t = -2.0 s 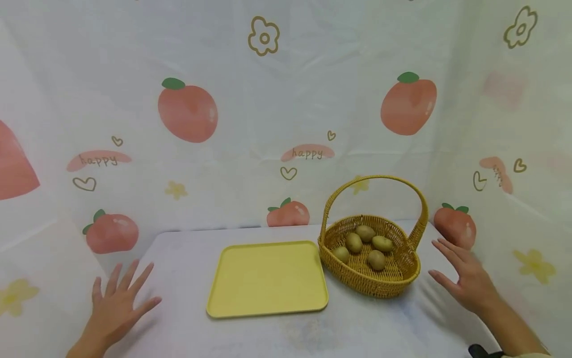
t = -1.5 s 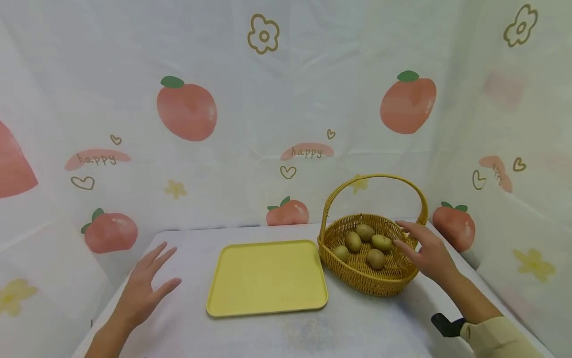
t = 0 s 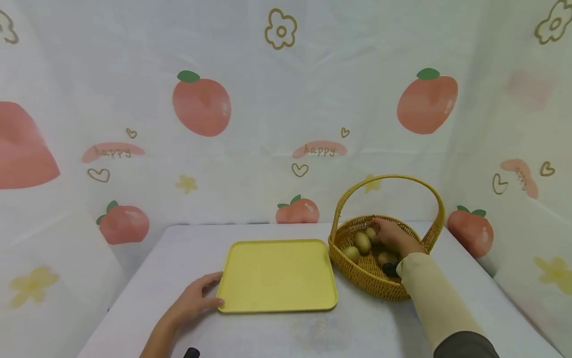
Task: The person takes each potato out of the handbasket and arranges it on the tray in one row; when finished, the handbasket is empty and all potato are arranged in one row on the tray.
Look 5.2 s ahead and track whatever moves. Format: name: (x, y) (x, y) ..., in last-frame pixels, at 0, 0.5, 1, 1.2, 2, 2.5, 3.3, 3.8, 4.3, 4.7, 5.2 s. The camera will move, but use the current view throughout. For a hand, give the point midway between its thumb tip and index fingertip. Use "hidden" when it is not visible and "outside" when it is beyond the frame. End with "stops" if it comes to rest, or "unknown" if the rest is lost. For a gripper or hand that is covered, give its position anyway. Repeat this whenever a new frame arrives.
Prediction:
brown potato: (372, 234) (376, 227) (373, 229) (369, 233) (308, 250) (266, 279) (229, 291) stops
right hand: (370, 234) (373, 226) (367, 227) (364, 233) (301, 253) (258, 283) (218, 293) (237, 288) (270, 274) (308, 252) (350, 230)

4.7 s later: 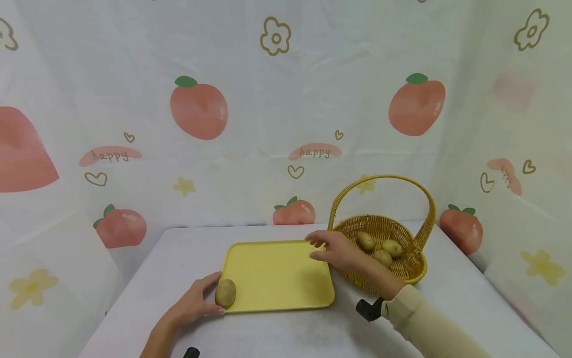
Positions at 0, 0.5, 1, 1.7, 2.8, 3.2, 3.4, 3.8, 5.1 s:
oblong potato: (366, 241) (366, 241) (366, 241) (363, 236) (344, 243) (304, 266) (285, 278) (262, 287) (243, 292)
right hand: (305, 251) (345, 229) (352, 234) (357, 242) (336, 245) (296, 269) (275, 281) (253, 288) (268, 274)

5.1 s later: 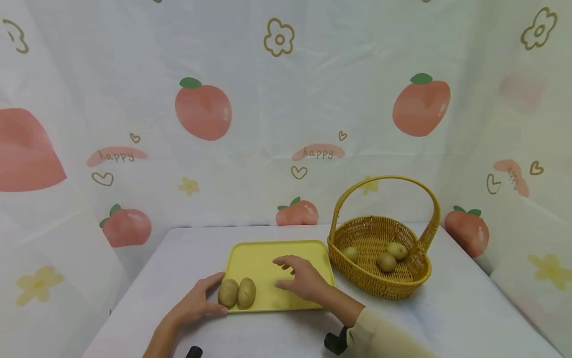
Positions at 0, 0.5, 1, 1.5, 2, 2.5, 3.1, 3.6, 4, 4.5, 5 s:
pale potato: (349, 255) (349, 255) (349, 255) (349, 255) (348, 252) (350, 246) (351, 244) (329, 256) (308, 264) (281, 286) (266, 292)
right hand: (271, 275) (315, 246) (342, 237) (339, 248) (341, 258) (346, 248) (346, 243) (320, 255) (301, 270) (273, 292) (258, 298)

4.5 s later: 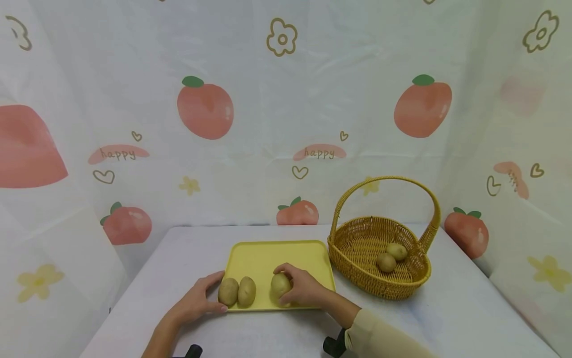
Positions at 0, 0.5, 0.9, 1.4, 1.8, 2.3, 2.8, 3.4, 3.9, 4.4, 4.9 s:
pale potato: (281, 285) (266, 291) stops
round brown potato: (386, 262) (386, 262) (386, 262) (386, 262) (386, 262) (386, 262) (386, 262) (384, 262) (382, 251) (354, 247) (326, 260)
right hand: (273, 291) (258, 297) (260, 295) (283, 284) (316, 266) (353, 249) (369, 255) (378, 276) (374, 258) (347, 251) (318, 266)

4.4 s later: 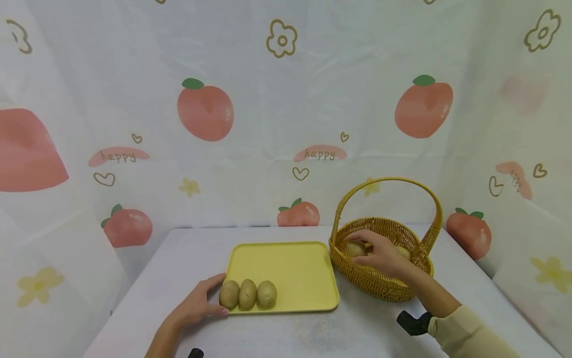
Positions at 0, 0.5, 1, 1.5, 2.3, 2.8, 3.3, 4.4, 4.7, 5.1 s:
round brown potato: (356, 249) (328, 262) (305, 281) (285, 293) stops
yellowish potato: (402, 253) (402, 253) (402, 253) (402, 253) (402, 253) (402, 253) (402, 253) (394, 256) (388, 248) (376, 234)
right hand: (348, 252) (319, 268) (297, 287) (277, 297) (301, 275) (341, 242) (364, 232) (382, 262) (383, 254) (370, 242)

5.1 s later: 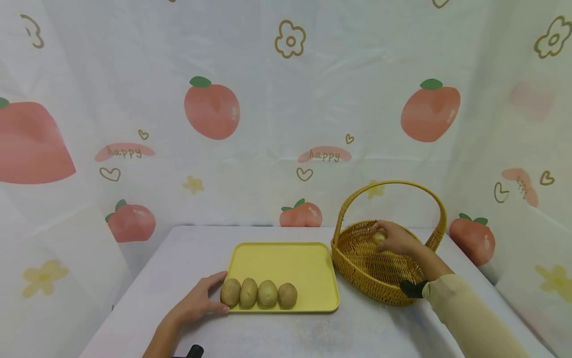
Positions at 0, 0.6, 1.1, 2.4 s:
yellowish potato: (380, 237) (366, 245) (343, 260) (306, 294)
right hand: (372, 244) (357, 247) (333, 263) (296, 298)

